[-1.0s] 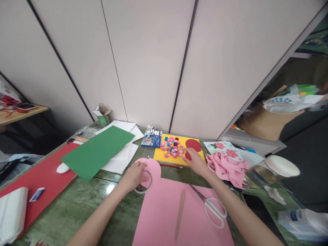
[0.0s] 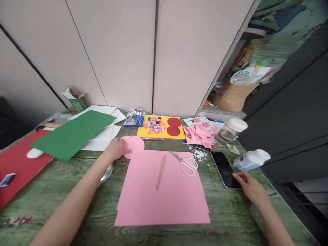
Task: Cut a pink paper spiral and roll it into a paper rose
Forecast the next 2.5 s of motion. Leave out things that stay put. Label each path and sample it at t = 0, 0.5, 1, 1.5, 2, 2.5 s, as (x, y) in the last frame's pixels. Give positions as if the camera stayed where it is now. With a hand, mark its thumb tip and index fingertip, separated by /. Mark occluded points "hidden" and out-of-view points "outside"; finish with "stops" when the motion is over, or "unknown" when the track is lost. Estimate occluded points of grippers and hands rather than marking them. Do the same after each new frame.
pink paper circle: (133, 146) (134, 146) (134, 147) (133, 146) (130, 145) (151, 152)
left hand: (130, 150)/(124, 142) (131, 152)/(125, 141) (130, 145)/(128, 140) (127, 144)/(124, 140) (125, 140)/(123, 142) (143, 149)/(143, 150)
right hand: (234, 175)/(237, 179) (230, 175)/(237, 179) (236, 171)/(238, 175) (236, 169)/(239, 169) (230, 175)/(234, 173) (237, 167)/(238, 166)

